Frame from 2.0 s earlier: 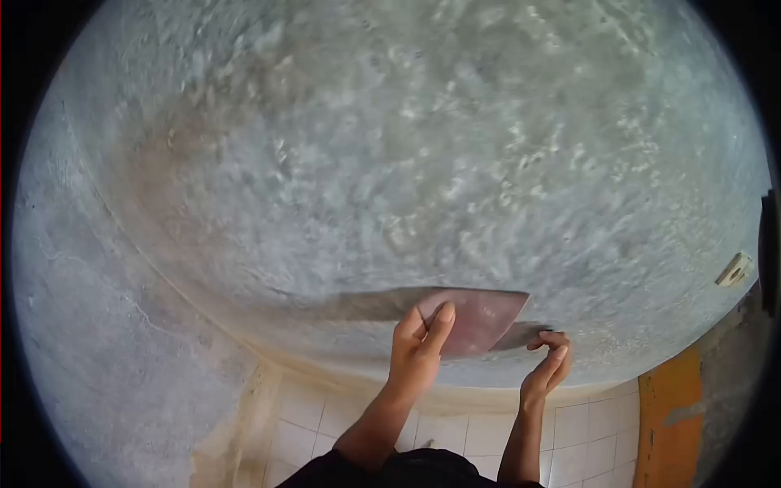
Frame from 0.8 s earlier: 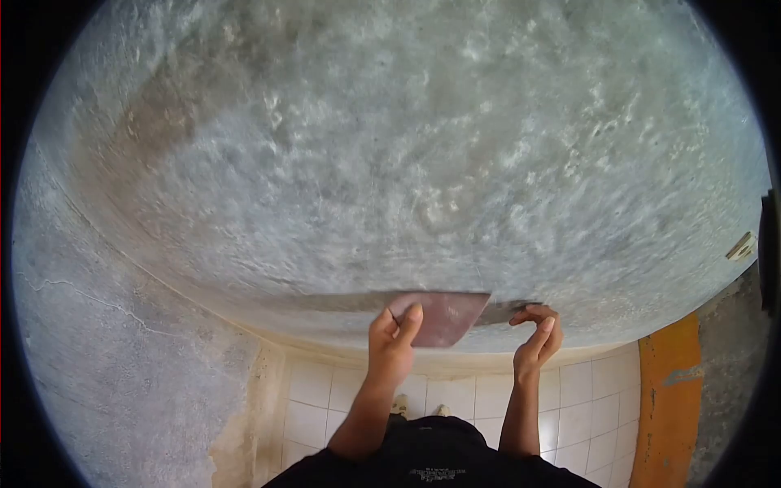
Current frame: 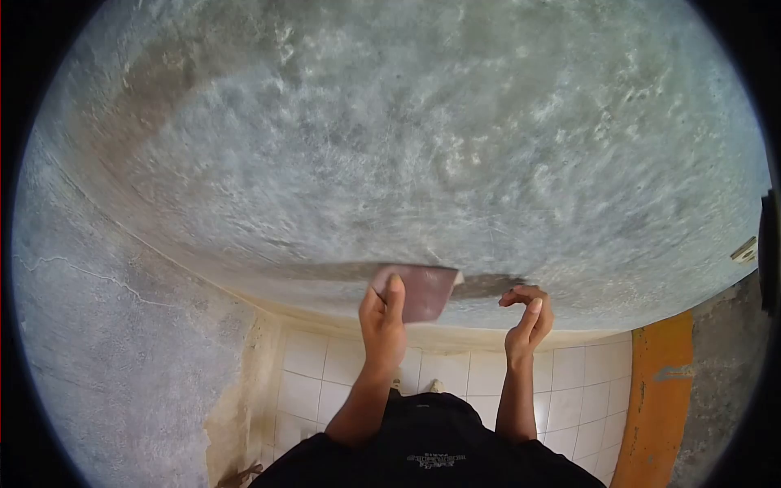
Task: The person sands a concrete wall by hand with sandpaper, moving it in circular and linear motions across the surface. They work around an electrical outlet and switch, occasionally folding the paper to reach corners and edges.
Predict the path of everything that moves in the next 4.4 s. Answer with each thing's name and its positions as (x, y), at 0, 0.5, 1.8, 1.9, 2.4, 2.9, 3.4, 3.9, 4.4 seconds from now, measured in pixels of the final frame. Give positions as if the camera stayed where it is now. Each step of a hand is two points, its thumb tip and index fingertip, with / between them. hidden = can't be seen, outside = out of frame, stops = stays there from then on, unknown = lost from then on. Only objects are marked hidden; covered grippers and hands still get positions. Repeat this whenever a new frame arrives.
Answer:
maroon sandpaper sheet: (419, 290) (398, 277) (410, 264) (375, 256) (430, 255) (378, 259) (338, 245) (406, 235) (466, 246)
left hand: (394, 280)/(400, 272) (378, 270)/(382, 258) (420, 299)/(416, 250) (407, 293)/(384, 244) (435, 292)/(437, 245) (408, 295)/(388, 253) (378, 289)/(365, 234) (415, 269)/(423, 219) (458, 291)/(489, 236)
right hand: (538, 300)/(517, 290) (538, 297)/(516, 286) (566, 301)/(540, 291) (574, 304)/(550, 293) (582, 309)/(561, 299) (558, 305)/(538, 298) (537, 299)/(516, 292) (556, 306)/(541, 296) (567, 305)/(605, 284)

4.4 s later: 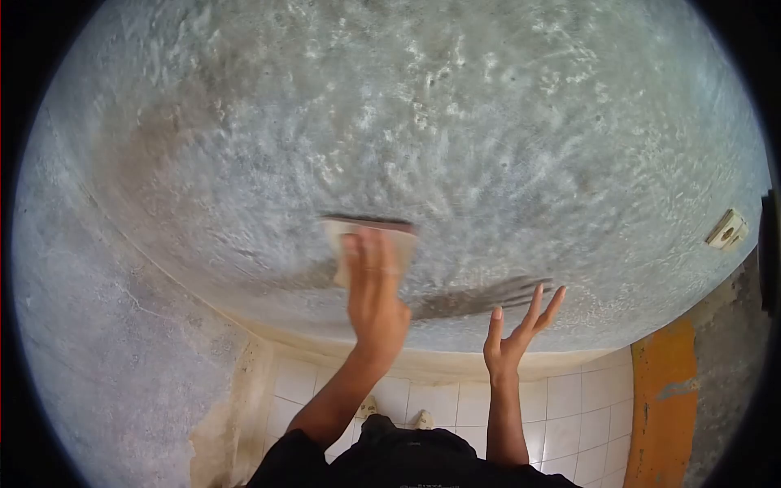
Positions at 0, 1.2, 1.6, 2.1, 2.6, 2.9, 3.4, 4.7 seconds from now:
maroon sandpaper sheet: (371, 246) (305, 246) (339, 270) (314, 257) (295, 244) (374, 287) (403, 287) (289, 239)
left hand: (375, 289)/(381, 234) (341, 279)/(310, 235) (343, 296)/(343, 257) (337, 291)/(313, 245) (325, 284)/(293, 235) (387, 316)/(369, 273) (417, 315)/(410, 276) (337, 240)/(285, 228)

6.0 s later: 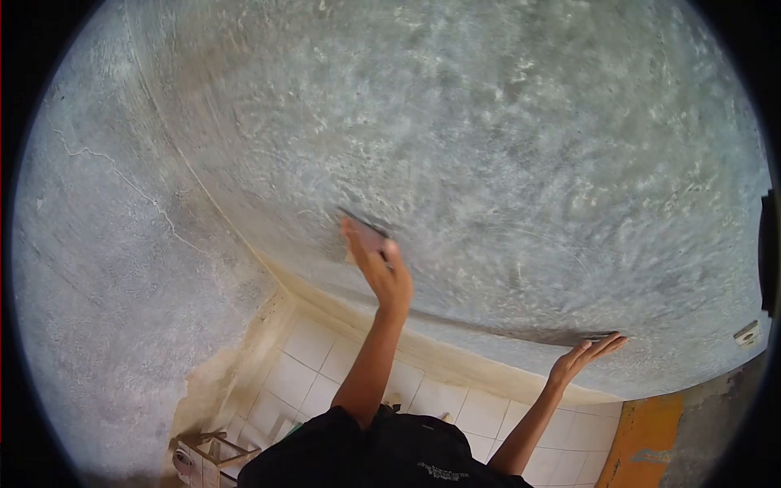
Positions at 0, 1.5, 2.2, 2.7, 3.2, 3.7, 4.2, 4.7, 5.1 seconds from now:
maroon sandpaper sheet: (366, 240) (419, 180) (543, 174) (608, 143) (668, 119) (694, 114) (698, 63) (701, 50) hidden
left hand: (396, 244)/(354, 223) (477, 185)/(412, 146) (575, 200)/(551, 142) (636, 193)/(635, 129) (679, 168)/(682, 103) (699, 179)/(720, 133) (709, 128)/(720, 78) unknown
right hand: (588, 343)/(620, 333) (586, 337)/(611, 330) (571, 336)/(604, 332) stops

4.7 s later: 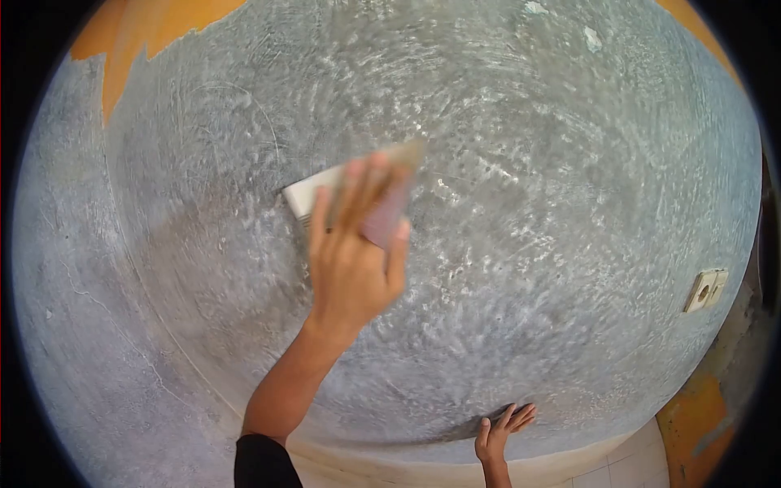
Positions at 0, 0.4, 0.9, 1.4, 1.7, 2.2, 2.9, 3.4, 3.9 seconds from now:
maroon sandpaper sheet: (361, 192) (310, 74) (308, 7) (296, 12) (303, 13) (294, 12) (285, 8) (275, 21) (264, 26)
left hand: (392, 216)/(380, 164) (371, 93)/(364, 75) (377, 5)/outside outside outside (385, 4)/outside outside outside outside
right hand: (485, 421)/(516, 404) (488, 421)/(516, 403) (489, 421)/(515, 403) (492, 422)/(515, 403) (493, 424)/(515, 404) (505, 422)/(519, 407) stops

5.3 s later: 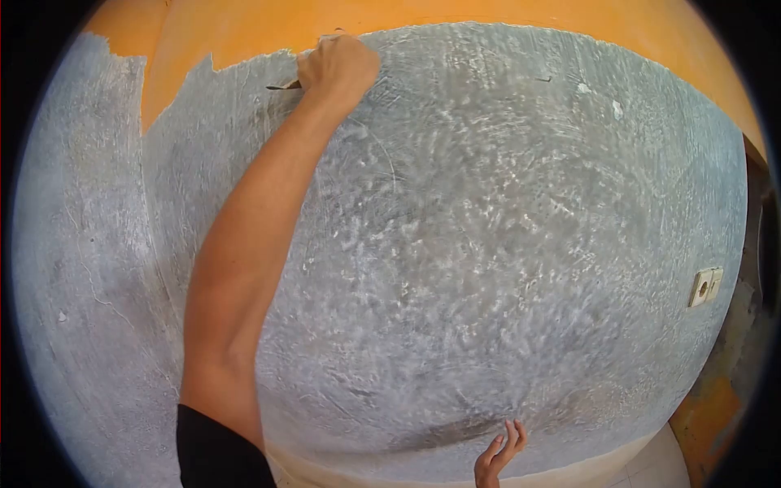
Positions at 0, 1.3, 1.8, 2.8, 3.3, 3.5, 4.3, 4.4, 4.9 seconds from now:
maroon sandpaper sheet: (293, 83) hidden (350, 64) (542, 37) (576, 46) (604, 70) (622, 96) (617, 86) (608, 118)

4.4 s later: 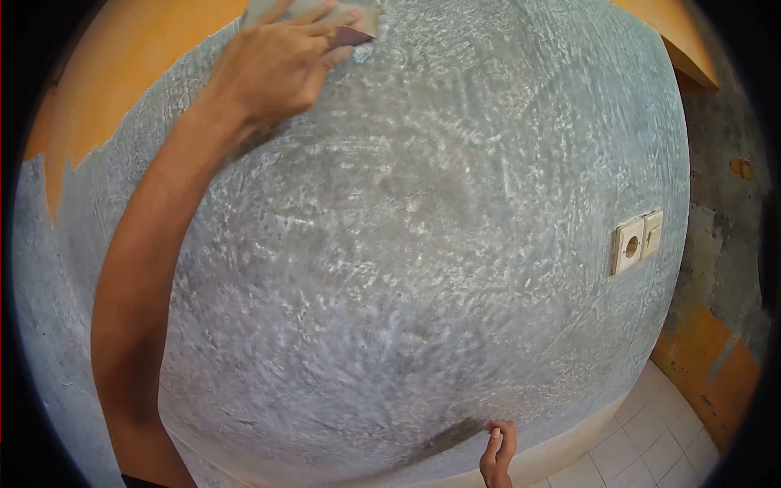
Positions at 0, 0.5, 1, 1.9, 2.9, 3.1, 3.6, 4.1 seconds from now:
maroon sandpaper sheet: (320, 21) (315, 74) (332, 77) (333, 98) (270, 84) (402, 184) (413, 253) (439, 428)
left hand: (341, 56)/(355, 34) (390, 76)/(361, 61) (407, 61)/(374, 61) (408, 85)/(365, 68) (359, 59)/(325, 35) (471, 209)/(466, 160) (478, 270)/(464, 224) (456, 422)/(428, 412)
right hand: (497, 429)/(491, 424) (495, 436)/(490, 431) (537, 402)/(530, 398) (536, 388)/(530, 384) (532, 391)/(527, 384) (532, 391)/(529, 382) (533, 393)/(531, 381) (555, 389)/(553, 380)

